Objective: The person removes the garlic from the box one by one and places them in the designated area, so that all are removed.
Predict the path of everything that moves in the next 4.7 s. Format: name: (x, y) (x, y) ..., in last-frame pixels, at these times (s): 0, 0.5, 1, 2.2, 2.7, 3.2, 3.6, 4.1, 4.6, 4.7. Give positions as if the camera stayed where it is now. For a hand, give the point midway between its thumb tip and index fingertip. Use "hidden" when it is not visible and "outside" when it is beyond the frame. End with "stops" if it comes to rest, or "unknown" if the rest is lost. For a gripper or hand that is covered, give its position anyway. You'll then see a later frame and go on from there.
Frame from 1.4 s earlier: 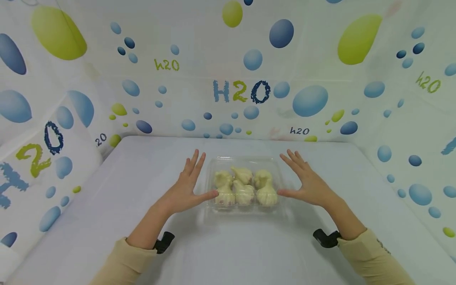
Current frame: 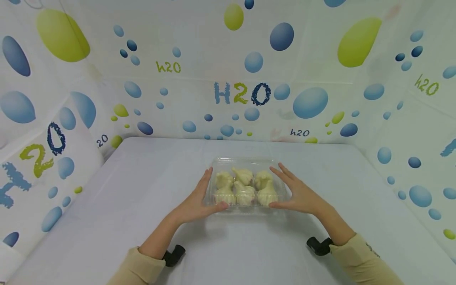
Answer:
clear plastic box lid: (245, 181) (246, 182) (245, 182) (245, 180) (244, 180) (245, 175) (246, 168) (247, 157) (247, 146) (246, 143)

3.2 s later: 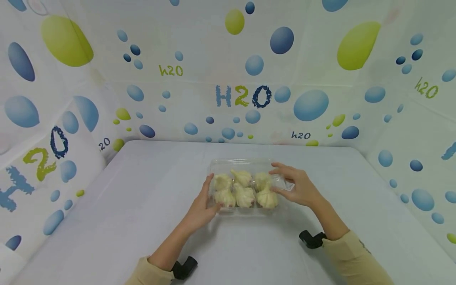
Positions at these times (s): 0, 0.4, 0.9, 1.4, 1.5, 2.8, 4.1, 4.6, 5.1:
clear plastic box lid: (247, 177) (248, 171) (249, 159) (249, 148) (248, 146) (247, 137) (244, 150) (244, 152) (244, 155)
right hand: (264, 182) (262, 175) (268, 161) (272, 148) (273, 145) (272, 149) (268, 156) stops

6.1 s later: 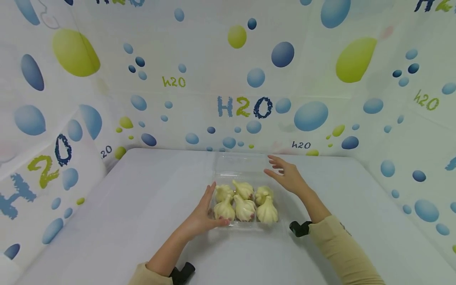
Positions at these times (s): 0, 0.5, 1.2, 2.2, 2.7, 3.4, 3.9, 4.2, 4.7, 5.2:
right hand: (261, 163) (252, 168) (241, 175) (224, 179) (216, 182) (212, 186) (212, 191) (212, 192) (214, 192) (215, 186)

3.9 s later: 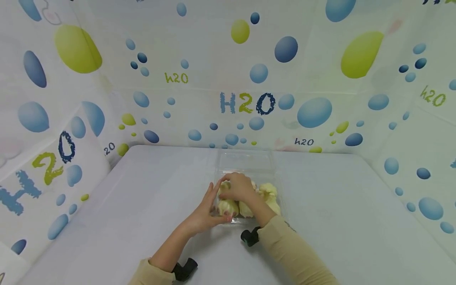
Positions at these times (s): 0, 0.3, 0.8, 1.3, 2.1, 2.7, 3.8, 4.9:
white garlic bulb: (225, 188) (225, 187) (226, 187) (228, 184) (233, 176) (244, 173) (281, 169) (301, 170)
right hand: (214, 188) (215, 189) (217, 189) (218, 184) (223, 174) (235, 172) (273, 168) (293, 167)

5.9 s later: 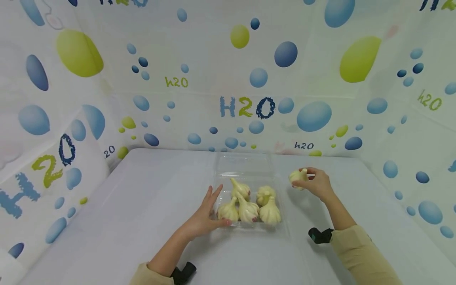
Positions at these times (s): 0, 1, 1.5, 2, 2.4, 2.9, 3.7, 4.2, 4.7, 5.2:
white garlic bulb: (299, 178) (292, 189) stops
right hand: (292, 175) (284, 189) (284, 188) (286, 183) (290, 179) (294, 175) (281, 170) (265, 173) (252, 174) (247, 173)

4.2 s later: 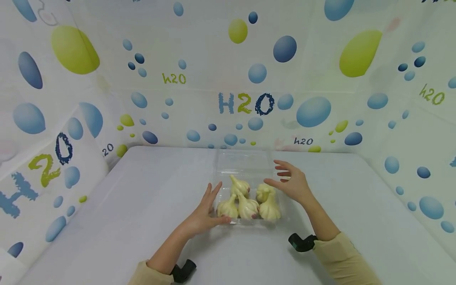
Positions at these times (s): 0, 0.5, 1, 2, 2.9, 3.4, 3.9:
right hand: (264, 170) (252, 171) (246, 170) (235, 171) (228, 176) (228, 183) (227, 186)

